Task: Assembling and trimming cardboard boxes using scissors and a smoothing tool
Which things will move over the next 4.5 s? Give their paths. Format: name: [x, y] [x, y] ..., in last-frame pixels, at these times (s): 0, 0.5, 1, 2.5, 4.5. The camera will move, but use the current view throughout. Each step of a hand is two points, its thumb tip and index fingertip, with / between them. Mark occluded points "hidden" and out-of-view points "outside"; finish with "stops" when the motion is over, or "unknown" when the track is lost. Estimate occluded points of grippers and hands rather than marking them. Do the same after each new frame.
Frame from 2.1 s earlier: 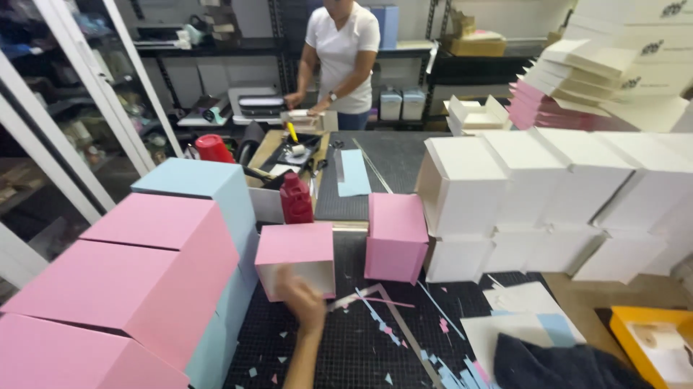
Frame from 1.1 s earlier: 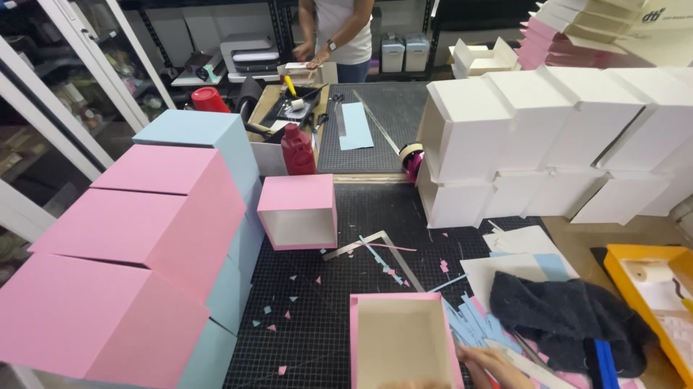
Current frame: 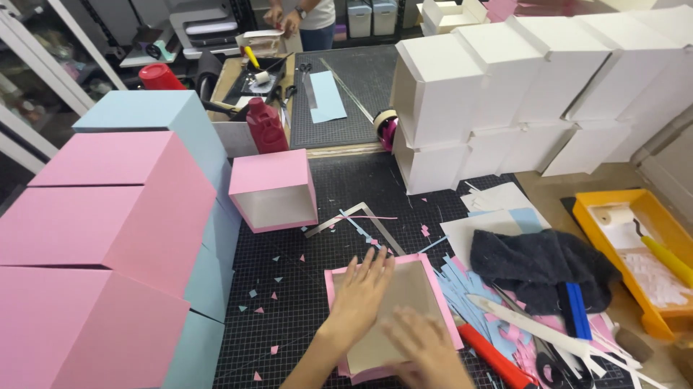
pink-covered cardboard box: [392, 319] [388, 314] [396, 333] [393, 337] [388, 310]
large black-handled scissors: [536, 351] [536, 351] [554, 348] [443, 309] [532, 304]
left hand: [366, 290]/[392, 258] [382, 248]/[376, 259] [375, 281]/[377, 266] [380, 282]/[385, 254] unknown
right hand: [395, 353]/[391, 320] [456, 337]/[443, 326] [554, 373]/[558, 340] [470, 346]/[458, 315] [434, 322]/[418, 294]

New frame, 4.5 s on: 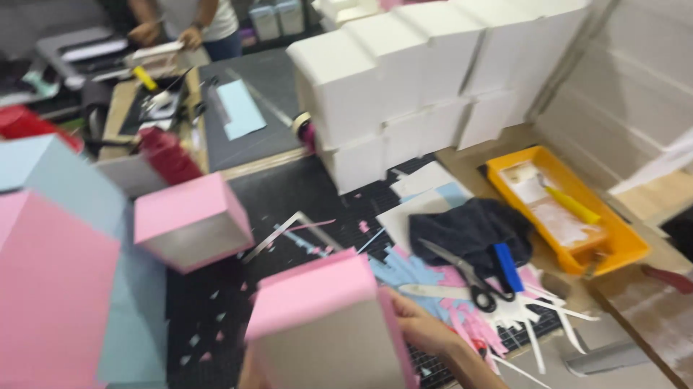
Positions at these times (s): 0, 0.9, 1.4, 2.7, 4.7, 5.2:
pink-covered cardboard box: [325, 330] [335, 346] [338, 345] [329, 342] hidden hidden
large black-handled scissors: [468, 274] [468, 274] [468, 274] [387, 386] [459, 285] [459, 285]
wooden glue brush: [594, 263] [594, 263] [594, 263] hidden [558, 189] [604, 222]
right hand: [377, 325]/[359, 299] [343, 342]/[344, 282] [333, 354]/[332, 321] outside/[383, 382] [533, 195]/[535, 196] [576, 220]/[578, 228]

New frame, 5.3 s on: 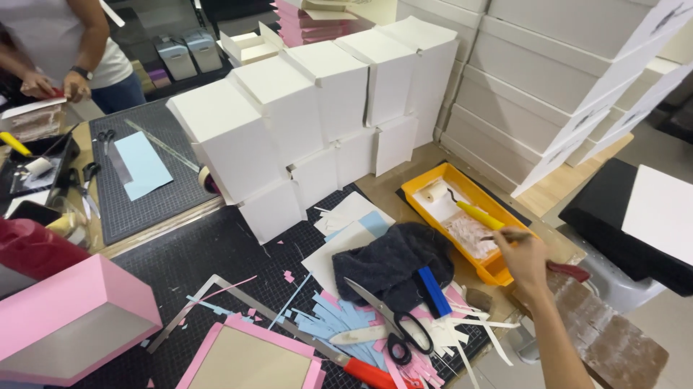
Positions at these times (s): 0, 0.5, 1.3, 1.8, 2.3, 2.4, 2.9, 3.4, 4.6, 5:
wooden glue brush: [509, 237] [496, 260] outside outside [318, 387] outside outside outside [355, 365] [361, 352]
right hand: [491, 236]/[493, 241] [499, 245]/[493, 251] outside [321, 380]/[316, 387] [337, 354]/[329, 356] [325, 381]/outside outside outside [344, 355]/[337, 361] [351, 344]/[344, 355]

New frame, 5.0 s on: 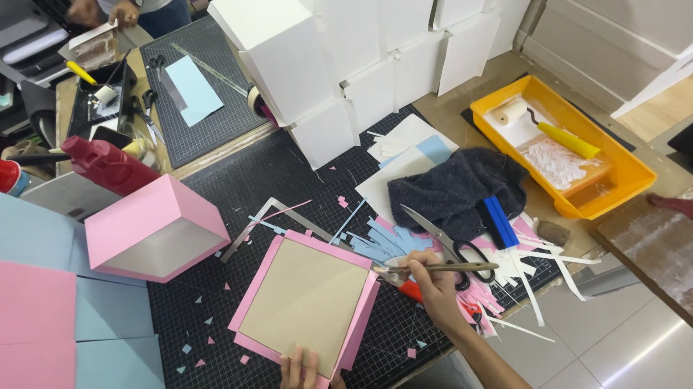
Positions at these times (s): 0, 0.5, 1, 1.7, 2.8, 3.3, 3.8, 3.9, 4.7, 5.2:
pink-covered cardboard box: [305, 307] [304, 306] [305, 307] [306, 303] [308, 294] [306, 308] [303, 327] [297, 331] stops
wooden glue brush: [439, 268] [436, 274] [436, 282] [431, 279] [634, 191] [605, 158] [608, 196] [544, 233] outside [398, 337]
left hand: [336, 377]/[317, 362] [334, 370]/[311, 356] [332, 373]/[313, 358] [335, 372]/[313, 356] [260, 299]/[246, 281] unknown
right hand: [413, 263]/[405, 273] [410, 267]/[401, 271] [410, 273]/[400, 280] [396, 275]/[396, 284] [598, 179]/[597, 177] [570, 159]/[574, 161] [570, 179]/[557, 187] [514, 212]/[500, 213] outside [363, 332]/[363, 335]

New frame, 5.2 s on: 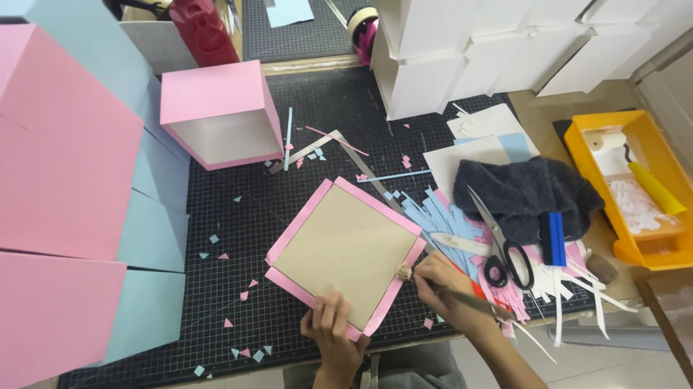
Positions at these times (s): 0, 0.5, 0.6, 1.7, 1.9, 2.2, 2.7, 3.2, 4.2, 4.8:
pink-covered cardboard box: [345, 257] [343, 256] [346, 258] [346, 255] [345, 257] [346, 257] [345, 258] [345, 257] hidden [351, 230]
wooden glue brush: [457, 295] [479, 251] [495, 249] [450, 293] [457, 299] [453, 343] [422, 376] [433, 353] [683, 247] [657, 247]
right hand: [420, 279]/[419, 281] [439, 247]/[440, 257] [443, 241]/[440, 249] [413, 290]/[414, 304] [419, 280]/[414, 287] [400, 330]/[396, 337] [379, 350]/[383, 354] [398, 344]/[393, 343] [678, 247]/[665, 233] [541, 240]/[558, 236]

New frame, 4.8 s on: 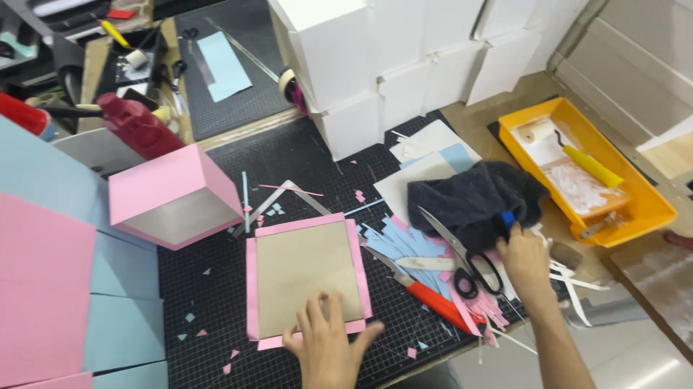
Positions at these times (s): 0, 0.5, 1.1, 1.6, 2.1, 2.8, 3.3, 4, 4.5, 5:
pink-covered cardboard box: [306, 281] [308, 294] [310, 295] [311, 297] [313, 299] [311, 295] [310, 295] [309, 295] [301, 291] [299, 293]
blue smoothing squeegee: [508, 225] [355, 236] [374, 337] [324, 216] [308, 229] [340, 244] [337, 293] [337, 258] [332, 229] [339, 230]
left hand: [376, 323]/[340, 297] [322, 232]/[316, 233] [321, 227]/[321, 236] [317, 224]/[315, 213] [314, 246]/[288, 205] [313, 223]/[304, 204] [338, 226]/[324, 210] [319, 218]/[317, 200] [301, 219]/[311, 201] [298, 219]/[305, 195]
right hand: [502, 241]/[517, 233] [356, 250]/[359, 228] [391, 324]/[376, 321] [331, 216]/[328, 194] [321, 229]/[317, 211] [341, 252]/[337, 232] [350, 292]/[345, 269] [346, 261]/[338, 248] [328, 222]/[323, 223] [343, 236]/[333, 221]

